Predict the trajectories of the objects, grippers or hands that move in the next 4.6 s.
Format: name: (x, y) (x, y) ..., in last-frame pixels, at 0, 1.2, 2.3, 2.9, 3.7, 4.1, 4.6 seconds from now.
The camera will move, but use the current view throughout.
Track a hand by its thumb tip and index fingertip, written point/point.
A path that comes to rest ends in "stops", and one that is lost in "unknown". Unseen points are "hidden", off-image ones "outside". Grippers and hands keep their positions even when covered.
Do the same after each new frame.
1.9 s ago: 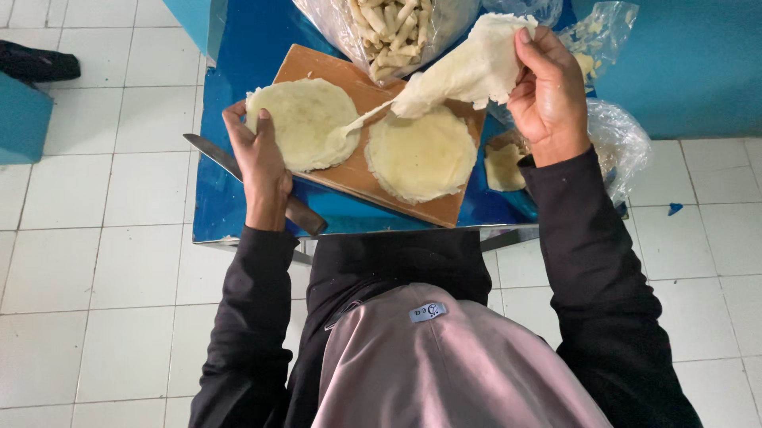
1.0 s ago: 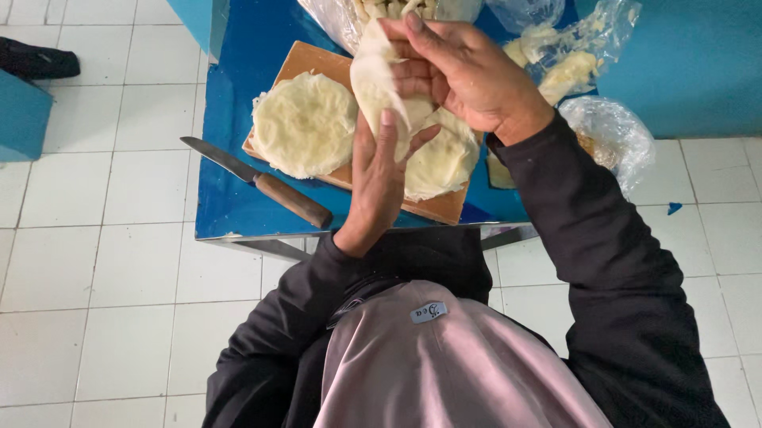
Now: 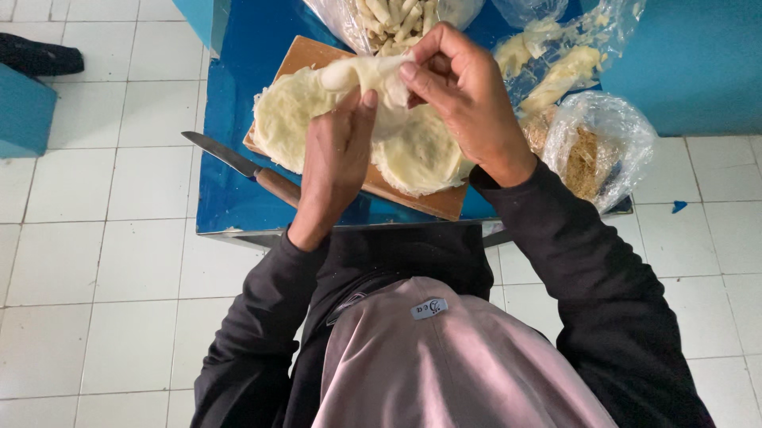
thin round pastry wrapper: (375, 81) (387, 92) (398, 122) (413, 144) (412, 117) (421, 142) hidden
thin round pastry wrapper: hidden hidden hidden (385, 119) (253, 98) (290, 94) hidden
left hand: (372, 96)/(371, 118) (349, 77)/(353, 82) (355, 81)/(356, 81) (346, 71)/(330, 76) (237, 78)/(208, 65) (273, 78)/(246, 59) (431, 127)/(452, 78)
right hand: (406, 69)/(415, 72) (439, 78)/(400, 76) (437, 84)/(422, 74) (447, 133)/(417, 123) (440, 150)/(419, 124) (431, 187)/(408, 159) (454, 142)/(452, 108)

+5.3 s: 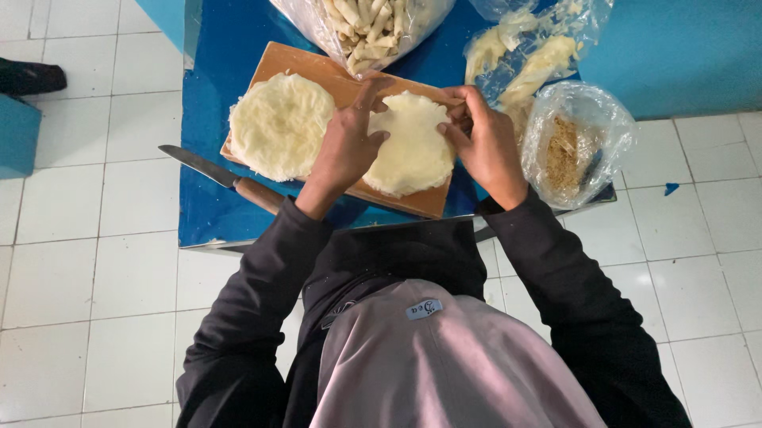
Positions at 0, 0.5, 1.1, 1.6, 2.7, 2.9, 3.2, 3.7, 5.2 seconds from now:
stack of round pastry wrappers: (281, 126) (281, 126) (281, 126) (281, 127) (283, 143) (281, 145) (283, 144) (283, 141) (277, 149)
left hand: (384, 136)/(388, 79) (385, 143)/(387, 97) (316, 126)/(277, 89) (272, 114)/(234, 87) (303, 155)/(294, 155) (300, 164)/(296, 162) (296, 163)/(293, 163) (290, 162)/(296, 156) (288, 167)/(275, 154)
right hand: (439, 126)/(447, 95) (440, 128)/(444, 91) (392, 127)/(381, 97) (334, 131)/(310, 102) (329, 156)/(322, 149) (318, 172)/(324, 154) (322, 173)/(327, 159) (324, 157)/(323, 155) (313, 146)/(318, 127)

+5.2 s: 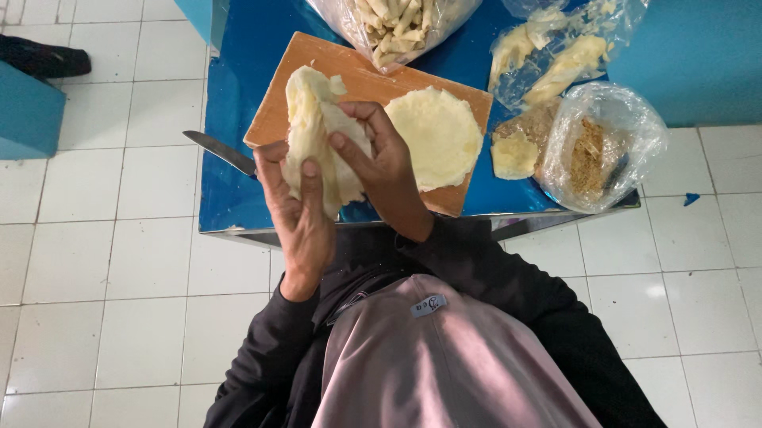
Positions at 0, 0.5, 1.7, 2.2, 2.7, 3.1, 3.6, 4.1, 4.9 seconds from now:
stack of round pastry wrappers: (310, 137) (283, 144) (282, 150) (299, 152) (322, 154) (327, 158) (315, 149) (310, 157) (282, 151)
thin round pastry wrapper: (345, 143) (355, 139) (427, 130) stops
thin round pastry wrapper: hidden hidden hidden hidden hidden hidden (354, 148) (370, 145) (375, 161)
left hand: (309, 158)/(296, 144) (255, 153)/(248, 144) (222, 145)/(240, 119) (256, 156)/(262, 124) (293, 160)/(285, 143) (316, 164)/(313, 153) (295, 167)/(286, 152) (286, 174)/(278, 155) (236, 157)/(243, 110)
right hand: (334, 138)/(339, 119) (377, 134)/(356, 116) (434, 167)/(410, 145) (423, 190)/(405, 158) (388, 172)/(381, 122) (346, 159)/(354, 150) (376, 134)/(358, 128) (371, 118)/(362, 114) (421, 140)/(393, 131)

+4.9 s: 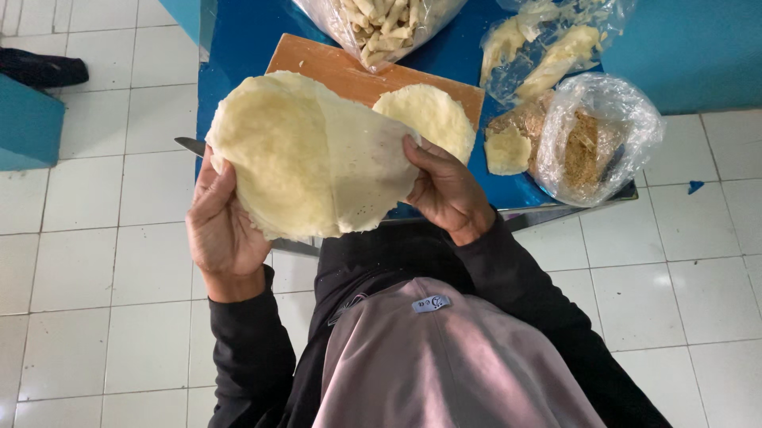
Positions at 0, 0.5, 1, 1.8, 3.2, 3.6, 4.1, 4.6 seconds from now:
stack of round pastry wrappers: (274, 155) (270, 148) (277, 151) (314, 150) (332, 147) (322, 146) (321, 135) (290, 145)
thin round pastry wrapper: (369, 160) (502, 101) (418, 132) (427, 129) stops
left hand: (228, 162)/(233, 115) (210, 155)/(216, 116) (223, 154)/(223, 140) (292, 159)/(292, 149) (336, 170)/(320, 156) (318, 168)/(301, 146) (301, 168)/(293, 150) (259, 163)/(250, 144)
right hand: (414, 138)/(386, 129) (533, 84)/(514, 73) (430, 174)/(405, 149) (320, 175)/(329, 151) (356, 166)/(351, 166) (379, 132)/(364, 133) (349, 130)/(349, 130) (384, 125)/(362, 110)

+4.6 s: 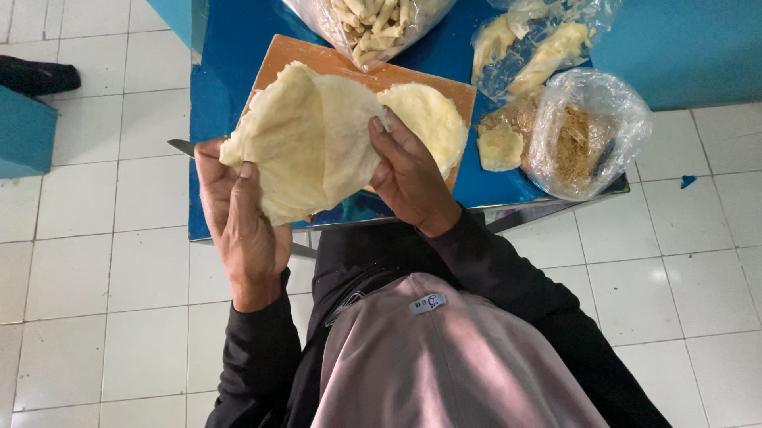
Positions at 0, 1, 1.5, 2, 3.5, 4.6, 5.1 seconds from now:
thin round pastry wrapper: (350, 133) (427, 148) (412, 122) (411, 126) (404, 123) (404, 123) hidden
thin round pastry wrapper: hidden hidden hidden hidden (333, 137) (444, 133) (406, 130)
left hand: (252, 163)/(243, 145) (223, 152)/(229, 112) (225, 150)/(222, 128) (229, 155)/(248, 132) (263, 163)/(261, 149) (217, 154)/(222, 116) (225, 159)/(233, 145)
right hand: (378, 124)/(356, 110) (494, 135)/(470, 127) (425, 150)/(398, 131) (404, 170)/(384, 137) (366, 128)/(344, 123) (504, 115)/(481, 104) (422, 163)/(398, 145)

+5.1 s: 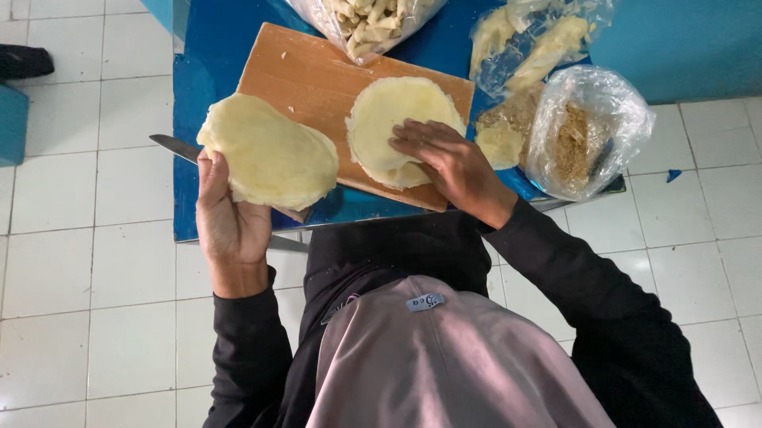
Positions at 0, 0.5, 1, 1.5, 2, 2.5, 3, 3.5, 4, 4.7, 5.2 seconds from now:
stack of round pastry wrappers: (269, 151) (277, 151) (294, 144) (309, 147) (308, 143) (308, 139) (312, 133) (315, 132) (301, 136) (291, 130) (276, 142)
thin round pastry wrapper: hidden hidden hidden hidden hidden hidden hidden hidden (327, 145) (326, 147) (328, 129)
left hand: (212, 154)/(220, 140) (225, 166)/(242, 141) (281, 163)/(277, 157) (302, 165)/(291, 144) (322, 164)/(293, 139) (323, 159)/(303, 143) (314, 158)/(310, 150) (312, 157)/(308, 152) (289, 156)/(285, 133) (290, 150)/(265, 141) (255, 158)/(245, 127)
right hand: (417, 159)/(393, 140) (434, 178)/(403, 149) (299, 187)/(318, 150) (346, 148)/(336, 149) (342, 151)/(332, 155) (336, 146)/(330, 152) (331, 151)/(324, 153) (332, 151)/(326, 151) (355, 128)/(346, 134) (317, 145)/(316, 126) (351, 128)/(343, 93)

